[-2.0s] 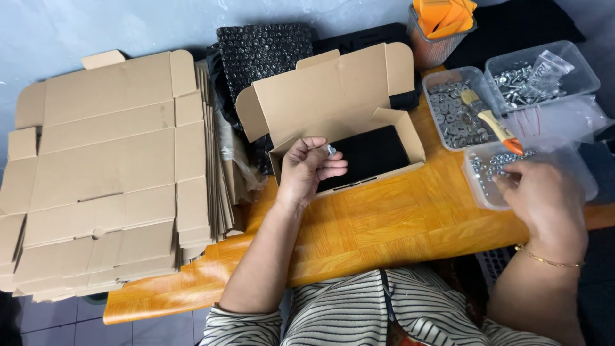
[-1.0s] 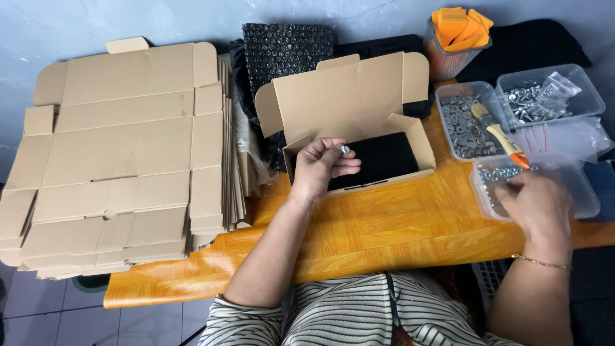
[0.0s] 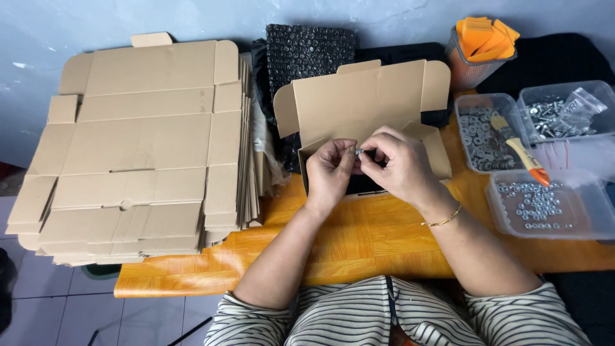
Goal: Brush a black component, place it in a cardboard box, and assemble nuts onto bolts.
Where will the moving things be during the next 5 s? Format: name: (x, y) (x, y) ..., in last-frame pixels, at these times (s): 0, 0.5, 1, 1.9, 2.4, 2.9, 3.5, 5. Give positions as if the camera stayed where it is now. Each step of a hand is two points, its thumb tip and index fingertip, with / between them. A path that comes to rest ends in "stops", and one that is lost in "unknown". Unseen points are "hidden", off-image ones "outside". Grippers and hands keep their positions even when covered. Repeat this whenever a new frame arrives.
silver bolt with washer: (356, 151) (358, 153) (361, 156) stops
left hand: (352, 148)/(355, 143) (358, 153)/(362, 147) (361, 156)/(366, 152) (359, 154)/(363, 148) (361, 155)/(366, 151) stops
right hand: (361, 152)/(365, 150) (363, 155)/(366, 152) (368, 155)/(366, 154) (363, 156)/(368, 157) (367, 155)/(362, 151) (371, 160)/(368, 157) stops

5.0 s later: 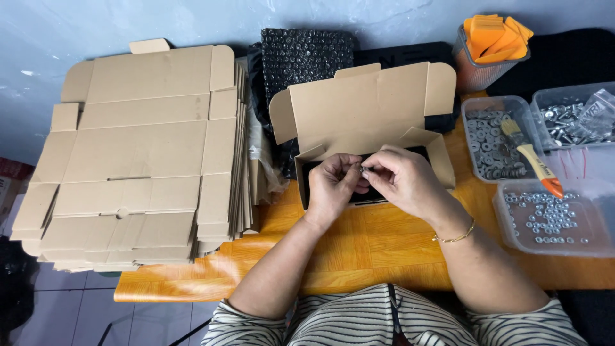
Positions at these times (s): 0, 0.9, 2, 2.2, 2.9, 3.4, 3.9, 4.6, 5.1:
right hand: (367, 174)/(363, 168) (370, 174)/(367, 170) (371, 176)/(374, 177) (367, 176)/(363, 163) (368, 174)/(369, 169) (366, 169)/(364, 164) (376, 162)/(373, 155) (369, 167)/(369, 164) (366, 167)/(364, 162)

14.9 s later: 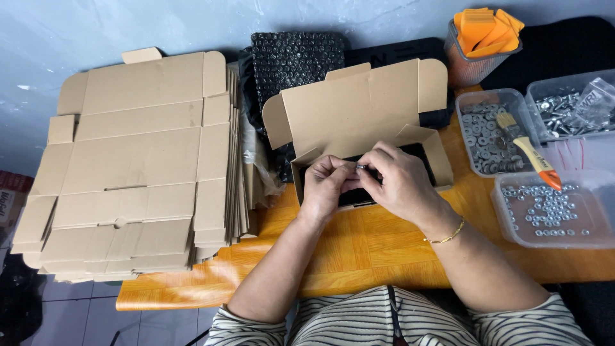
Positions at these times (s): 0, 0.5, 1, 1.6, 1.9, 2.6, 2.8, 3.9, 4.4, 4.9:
silver bolt with washer: (359, 166) (357, 167) (357, 166) (361, 164) (358, 162) (400, 135) (387, 153) (365, 174) stops
small silver nut: (361, 166) (359, 167) (360, 165) (362, 164) (359, 162) (401, 134) (388, 152) (366, 173) stops
left hand: (354, 164)/(353, 167) (353, 164)/(353, 166) (354, 163)/(355, 166) (365, 168)/(358, 162) (355, 166)/(354, 156) (360, 178)/(356, 161) (373, 193)/(362, 172) (367, 191)/(357, 178) (366, 191)/(356, 181) (361, 193)/(356, 180)
right hand: (360, 168)/(362, 166) (355, 170)/(357, 164) (356, 168)/(360, 166) (362, 167)/(361, 164) (372, 167)/(369, 158) (401, 139)/(399, 132) (389, 152)/(388, 149) (370, 178)/(371, 170) (394, 146)/(392, 142) (390, 146)/(390, 143)

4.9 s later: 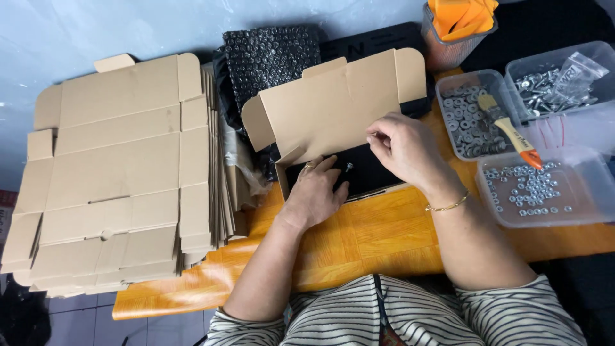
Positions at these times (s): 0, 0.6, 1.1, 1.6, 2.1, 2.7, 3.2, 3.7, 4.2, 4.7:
left hand: (346, 186)/(341, 174) (344, 186)/(339, 174) (344, 183)/(337, 169) (341, 164)/(332, 173) (343, 164)/(336, 170) (340, 165)/(335, 167) (341, 166)/(336, 169) stops
right hand: (369, 138)/(369, 135) (370, 142)/(370, 137) (445, 137)/(449, 129) (560, 131)/(553, 122) (536, 109)/(517, 109) (527, 93)/(514, 92) (520, 92)/(510, 92) (520, 92)/(521, 92) (509, 92)/(505, 91) (515, 85)/(521, 85)

